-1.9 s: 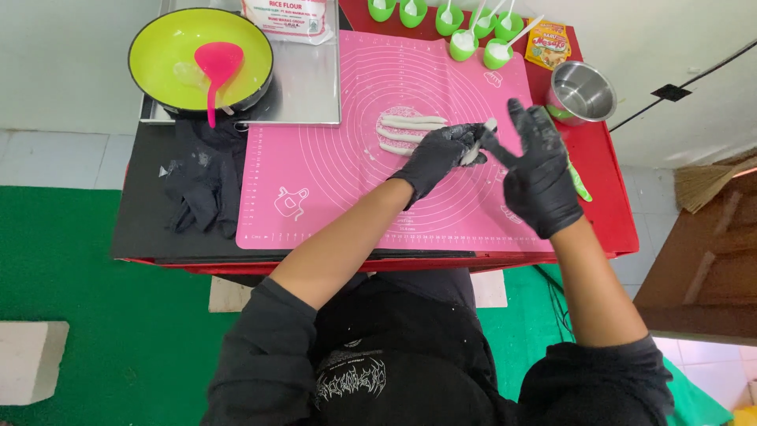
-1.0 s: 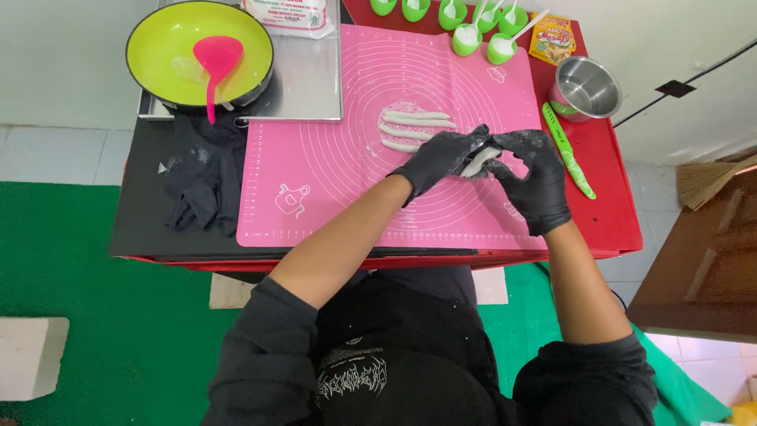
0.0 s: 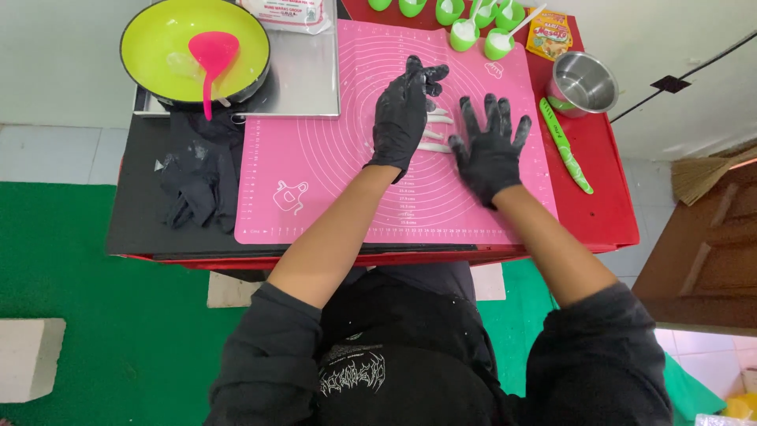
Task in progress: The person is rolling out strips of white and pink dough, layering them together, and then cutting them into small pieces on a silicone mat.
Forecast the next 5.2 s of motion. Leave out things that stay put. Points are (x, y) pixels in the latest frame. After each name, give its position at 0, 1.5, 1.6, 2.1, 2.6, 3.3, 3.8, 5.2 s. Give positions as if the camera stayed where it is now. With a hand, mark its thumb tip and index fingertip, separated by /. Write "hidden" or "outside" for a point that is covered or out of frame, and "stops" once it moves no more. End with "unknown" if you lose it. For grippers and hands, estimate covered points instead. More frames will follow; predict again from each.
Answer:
white dough strip: hidden (473, 193) hidden hidden hidden hidden (486, 167) hidden
left hand: (413, 65)/(443, 70) (393, 58)/(426, 56) (392, 57)/(425, 56) (398, 61)/(427, 58) (394, 60)/(424, 57) (391, 55)/(423, 52) (385, 56)/(419, 55) (385, 59)/(417, 56)
right hand: (453, 137)/(465, 98) (493, 145)/(500, 97) (444, 152)/(470, 107) (447, 128)/(469, 93) (453, 118)/(479, 83) (446, 175)/(459, 128) (522, 107)/(518, 79) (452, 107)/(473, 76)

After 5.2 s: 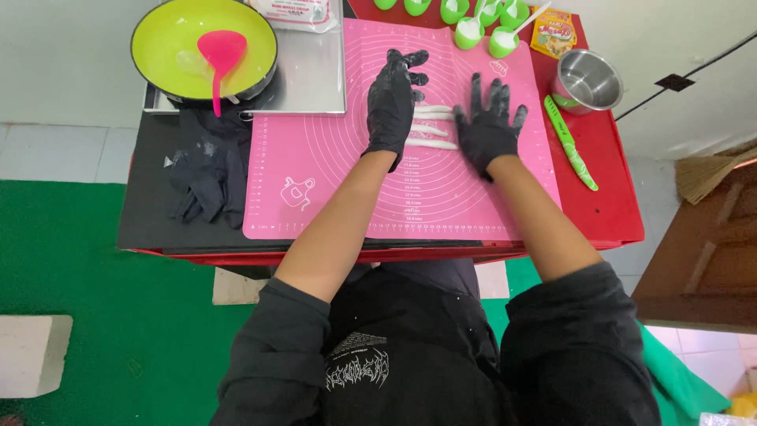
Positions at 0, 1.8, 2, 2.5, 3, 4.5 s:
white dough strip: hidden (506, 138) (502, 138) (479, 149) (495, 136) (483, 153)
right hand: (457, 105)/(478, 74) (549, 78)/(517, 60) (517, 121)/(513, 76) (487, 135)/(496, 96) (503, 77)/(508, 47) (498, 140)/(497, 104)

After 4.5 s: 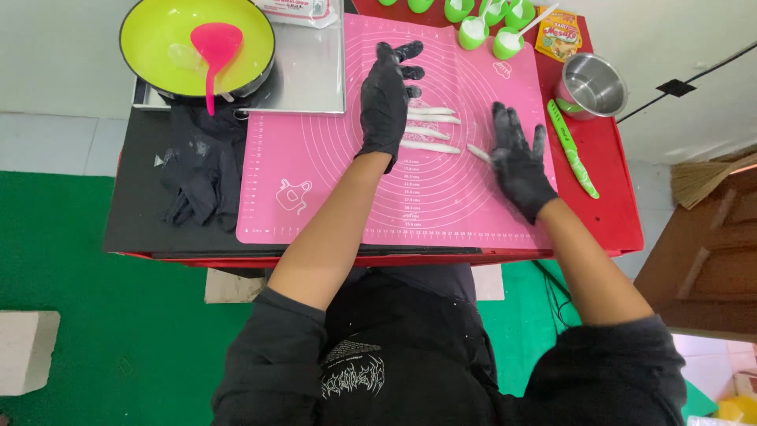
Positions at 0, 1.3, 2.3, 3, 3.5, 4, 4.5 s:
white dough strip: (484, 156) (493, 177) (488, 187) (487, 189) (452, 152) (421, 170) (421, 170)
left hand: (384, 54)/(417, 46) (475, 169)/(479, 153) (474, 185)/(476, 173) (476, 184)/(473, 177) (441, 153)/(437, 145) (418, 156)/(400, 141) (402, 169)/(397, 151)
right hand: (500, 144)/(500, 107) (503, 194)/(508, 165) (491, 201)/(498, 178) (491, 199)/(495, 182) (457, 163)/(457, 147) (434, 173)/(434, 152) (452, 170)/(444, 155)

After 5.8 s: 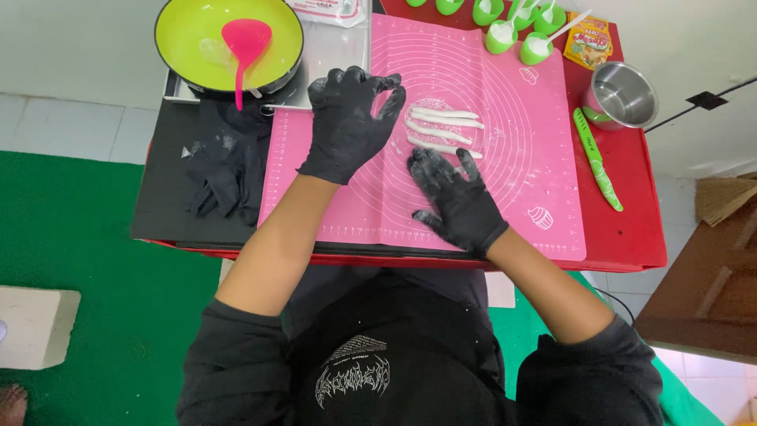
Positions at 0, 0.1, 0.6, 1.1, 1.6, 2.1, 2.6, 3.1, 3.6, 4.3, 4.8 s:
knife with green handle: (597, 168) (597, 168) (597, 168) (597, 168) (597, 168) (597, 168) (600, 163) (615, 158) (461, 128) (427, 133) (551, 102)
green knife sheath: (585, 134) (585, 134) (585, 134) (585, 134) (585, 134) (585, 134) (586, 133) (595, 130) (421, 103) (386, 98) (317, 57)
left hand: (400, 92)/(391, 82) (399, 91)/(394, 78) (395, 88)/(391, 74) (394, 87)/(390, 72) (417, 126)/(406, 87) (407, 123)/(403, 87) (391, 103)/(385, 72) (390, 98)/(383, 76) (412, 98)/(407, 86) (387, 63)/(383, 81) (300, 20)/(320, 16)
right hand: (414, 212)/(411, 166) (416, 193)/(412, 146) (464, 198)/(450, 148) (466, 213)/(460, 170) (490, 172)/(505, 128) (604, 155)/(616, 139) (592, 167)/(606, 164) (602, 162)/(619, 164) (457, 129)/(453, 128) (429, 141)/(423, 138) (549, 107)/(532, 108)

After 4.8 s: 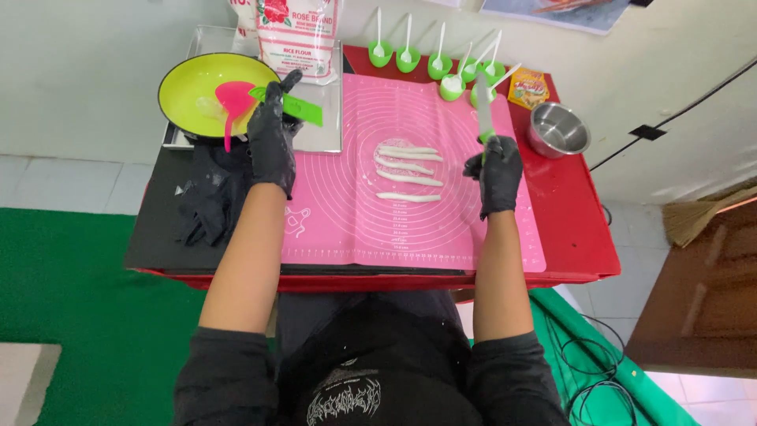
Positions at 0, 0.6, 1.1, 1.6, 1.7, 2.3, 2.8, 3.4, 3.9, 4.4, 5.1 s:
knife with green handle: (486, 133) (496, 133) (495, 133) (491, 137) (492, 137) (474, 148) (464, 191) (457, 199) (456, 191) (469, 179) (453, 200)
green knife sheath: (291, 105) (288, 118) (293, 127) (293, 128) (295, 127) (298, 132) (286, 128) (271, 114) (264, 118) hidden hidden
left hand: (276, 78)/(293, 75) (280, 97)/(295, 82) (287, 91)/(303, 89) (289, 86)/(301, 91) (289, 90)/(301, 92) (293, 94)/(319, 93) (266, 85)/(315, 90) (251, 86)/(304, 91) (237, 85)/(293, 89) (236, 86)/(288, 89) (235, 86)/(278, 87)
right hand: (491, 139)/(478, 140) (510, 146)/(499, 141) (503, 142)/(502, 141) (498, 146)/(493, 144) (498, 147)/(493, 145) (484, 161)/(478, 158) (471, 203)/(471, 198) (458, 207)/(461, 201) (455, 206)/(464, 195) (472, 194)/(476, 184) (455, 217)/(460, 205)

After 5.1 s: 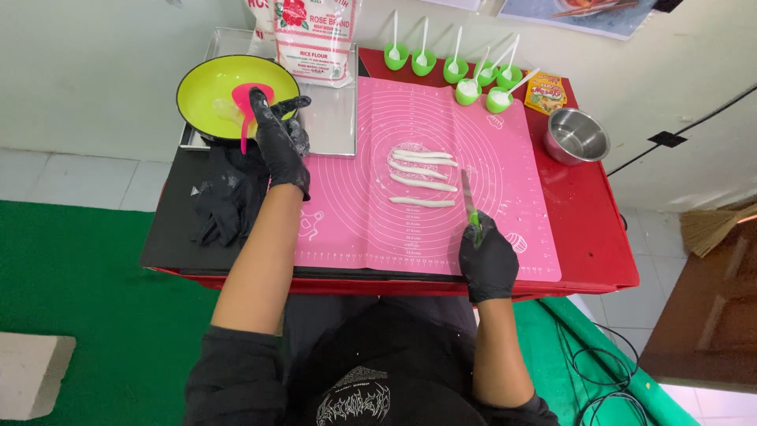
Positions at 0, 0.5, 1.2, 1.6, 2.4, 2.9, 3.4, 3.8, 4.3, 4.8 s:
knife with green handle: (471, 212) (466, 219) (457, 220) (455, 222) (455, 222) (454, 223) (457, 224) (455, 222) (454, 223) (481, 219)
small white dough piece: hidden hidden hidden hidden hidden (456, 188) (456, 188) (456, 188) (456, 188) (488, 181)
left hand: (253, 92)/(296, 93) (253, 89)/(298, 91) (254, 90)/(303, 94) (256, 90)/(303, 93) (260, 92)/(305, 95) (262, 92)/(305, 96) (266, 91)/(315, 100) stops
right hand: (470, 226)/(476, 214) (459, 242)/(474, 218) (453, 246)/(463, 229) (454, 247)/(465, 219) (449, 246)/(461, 229) (449, 249)/(462, 221) (455, 247)/(466, 218) (449, 252)/(461, 219) (449, 251)/(461, 219) (471, 240)/(490, 212)

